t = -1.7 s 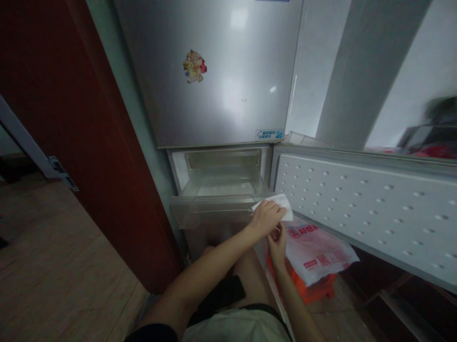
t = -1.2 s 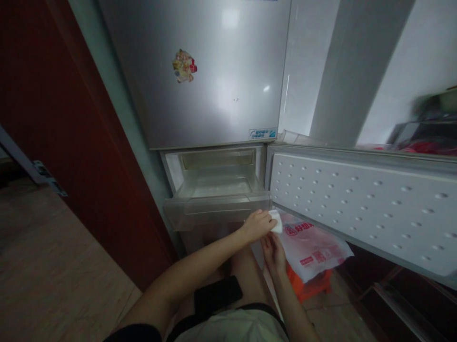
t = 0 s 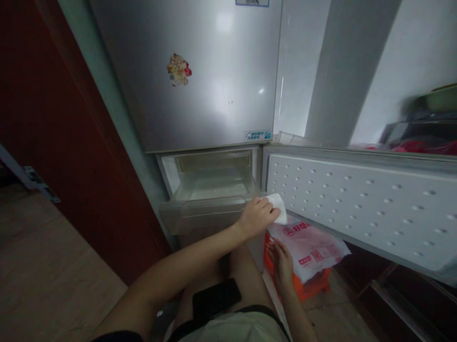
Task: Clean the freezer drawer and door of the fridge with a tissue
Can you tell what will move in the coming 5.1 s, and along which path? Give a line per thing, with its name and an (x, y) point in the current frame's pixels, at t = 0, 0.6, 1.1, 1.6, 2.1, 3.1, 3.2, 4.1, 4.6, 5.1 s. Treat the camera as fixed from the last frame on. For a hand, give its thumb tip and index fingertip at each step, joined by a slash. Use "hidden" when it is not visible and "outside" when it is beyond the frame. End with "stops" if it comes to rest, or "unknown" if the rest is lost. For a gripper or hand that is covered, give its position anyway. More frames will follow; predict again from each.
white tissue: (274, 208) (259, 236) (251, 253) (263, 236) (265, 205) (257, 214) (256, 222) (254, 225) (257, 204) (264, 226)
left hand: (272, 214)/(270, 214) (261, 241)/(258, 242) (251, 247)/(251, 245) (244, 228)/(247, 225) (215, 203)/(216, 197) (218, 212)/(215, 200) stops
right hand: (274, 245)/(274, 241) (281, 245)/(279, 240) (266, 251)/(265, 252) (268, 241)/(267, 244) (260, 215)/(257, 209) (252, 220)/(249, 214) (252, 228)/(248, 222) (252, 231)/(247, 225) (250, 208)/(248, 205) (259, 230)/(256, 225)

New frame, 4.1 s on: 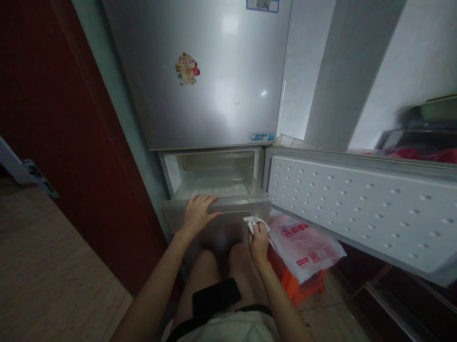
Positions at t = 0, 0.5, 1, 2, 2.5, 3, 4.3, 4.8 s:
white tissue: (256, 224) (259, 203) (265, 226) (275, 201) (269, 218) (257, 204) (229, 221) (226, 220)
left hand: (220, 213)/(218, 198) (220, 213)/(218, 199) (220, 212)/(218, 198) (220, 212)/(218, 199) (220, 212)/(218, 198) (220, 213)/(218, 198) (178, 203)/(178, 195) (180, 205)/(179, 195)
right hand: (253, 230)/(249, 224) (252, 208)/(250, 204) (260, 229)/(257, 225) (266, 205)/(264, 203) (263, 222)/(260, 219) (252, 210)/(248, 207) (231, 224)/(234, 217) (228, 225)/(230, 215)

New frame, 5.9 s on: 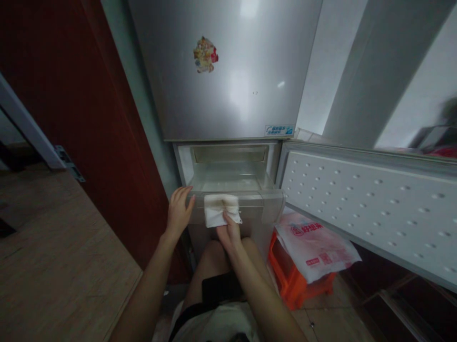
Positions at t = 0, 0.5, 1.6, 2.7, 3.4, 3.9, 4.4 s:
white tissue: (222, 210) (245, 208) (214, 211) (225, 212) (248, 212) (248, 212) (240, 208)
right hand: (222, 211)/(225, 204) (247, 209)/(248, 202) (215, 211)/(219, 205) (225, 213)/(228, 207) (251, 212)/(250, 205) (251, 213)/(251, 206) (241, 210)/(244, 201)

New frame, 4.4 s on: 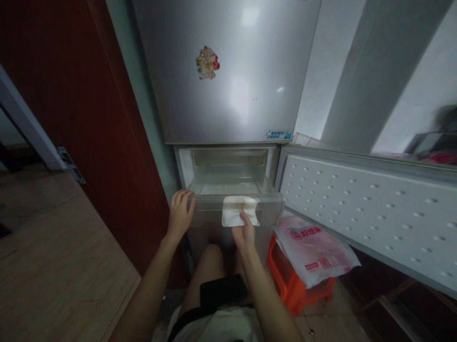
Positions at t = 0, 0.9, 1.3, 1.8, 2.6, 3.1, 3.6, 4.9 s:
white tissue: (240, 211) (232, 212) (240, 211) (214, 211) (245, 211) (216, 212) (247, 212) (245, 237)
right hand: (240, 213)/(244, 204) (236, 213)/(237, 208) (241, 213)/(243, 206) (215, 213)/(218, 209) (245, 213)/(248, 208) (218, 213)/(220, 210) (250, 214)/(250, 208) (250, 237)/(251, 233)

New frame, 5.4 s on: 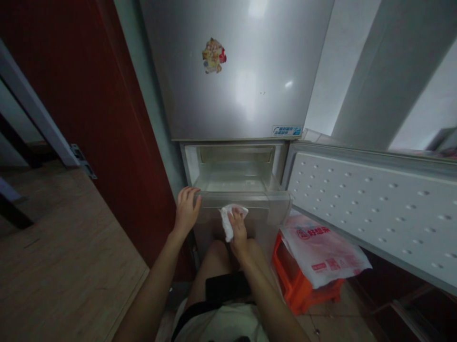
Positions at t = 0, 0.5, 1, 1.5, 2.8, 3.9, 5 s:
white tissue: (233, 219) (228, 211) (221, 216) (229, 229) (249, 211) (248, 213) (250, 217)
left hand: (199, 197)/(200, 191) (199, 197)/(200, 191) (199, 197)/(201, 191) (198, 197)/(199, 186) (206, 201)/(207, 192) stops
right hand: (233, 227)/(228, 213) (227, 216)/(220, 207) (219, 221)/(210, 213) (228, 237)/(217, 230) (248, 219)/(242, 207) (247, 219)/(237, 209) (253, 226)/(247, 212)

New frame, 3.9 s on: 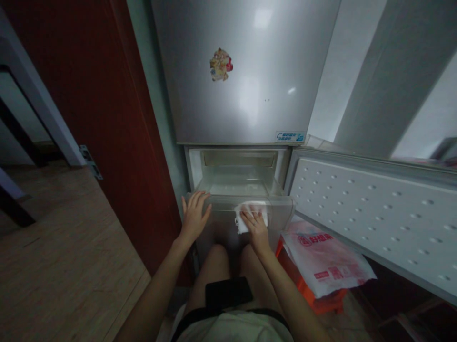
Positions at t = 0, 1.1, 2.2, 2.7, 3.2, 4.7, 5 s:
white tissue: (251, 217) (252, 221) (252, 219) (242, 213) (219, 220) (215, 226) (224, 231)
right hand: (249, 223)/(239, 213) (255, 230)/(249, 216) (253, 227)/(248, 215) (237, 221)/(235, 207) (216, 227)/(208, 217) (212, 231)/(206, 220) (223, 236)/(215, 228)

